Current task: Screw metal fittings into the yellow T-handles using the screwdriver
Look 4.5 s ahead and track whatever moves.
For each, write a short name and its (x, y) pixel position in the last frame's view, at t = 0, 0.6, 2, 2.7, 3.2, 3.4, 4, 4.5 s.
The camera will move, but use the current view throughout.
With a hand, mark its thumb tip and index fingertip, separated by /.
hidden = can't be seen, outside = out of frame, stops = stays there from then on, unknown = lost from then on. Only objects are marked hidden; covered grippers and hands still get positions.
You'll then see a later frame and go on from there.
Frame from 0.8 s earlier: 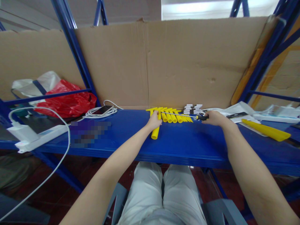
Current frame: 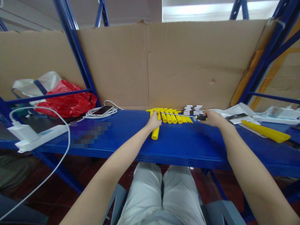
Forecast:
right hand: (200, 120)/(202, 117) (201, 120)/(202, 120) (203, 121)/(202, 120) (202, 121)/(202, 122) (203, 123)/(203, 122) (203, 123)/(203, 124) (202, 122)/(203, 120) (202, 122)/(202, 119)

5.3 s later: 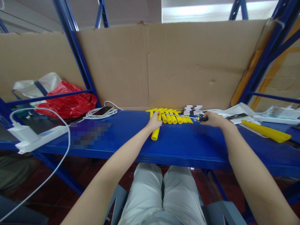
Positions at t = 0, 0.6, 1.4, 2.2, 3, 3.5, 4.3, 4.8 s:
black and yellow screwdriver: (197, 119) (197, 118) (197, 116) (198, 117) (200, 117) (193, 123) (179, 126) (179, 126)
yellow plastic T-handle: (156, 128) (156, 128) (156, 128) (156, 128) (156, 128) (156, 128) (161, 126) (163, 127)
left hand: (160, 121)/(161, 114) (161, 121)/(162, 114) (160, 121)/(162, 114) (161, 121)/(162, 114) (161, 121)/(162, 113) (161, 120)/(162, 112) (168, 121)/(169, 111) (171, 122)/(175, 113)
right hand: (201, 123)/(202, 121) (201, 122)/(203, 120) (202, 119)/(203, 115) (202, 120)/(202, 116) (205, 120)/(205, 118) (199, 125)/(196, 122) (177, 121)/(175, 117) (176, 115)/(175, 116)

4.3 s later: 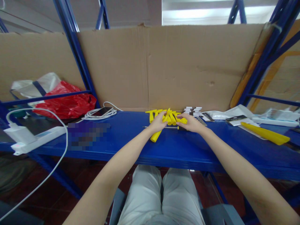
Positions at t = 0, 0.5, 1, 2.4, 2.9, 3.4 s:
yellow plastic T-handle: (160, 128) (163, 129) (163, 129) (168, 122) (197, 114) (189, 115)
left hand: (168, 122)/(169, 112) (170, 124)/(174, 114) (171, 125)/(176, 116) (175, 115)/(175, 107) (201, 109)/(203, 106) (194, 110)/(192, 103)
right hand: (176, 122)/(175, 118) (175, 117)/(174, 118) (177, 118)/(177, 119) (199, 122)/(198, 123) (213, 112)/(210, 111) (206, 113)/(202, 113)

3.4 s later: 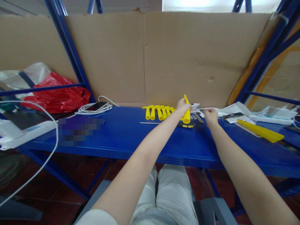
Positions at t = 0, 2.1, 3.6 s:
yellow plastic T-handle: (187, 112) (175, 115) (178, 119)
left hand: (191, 107)/(190, 99) (163, 119)/(178, 116) (167, 122)/(181, 122)
right hand: (203, 110)/(200, 110) (201, 115)/(204, 115) (186, 112)/(182, 105)

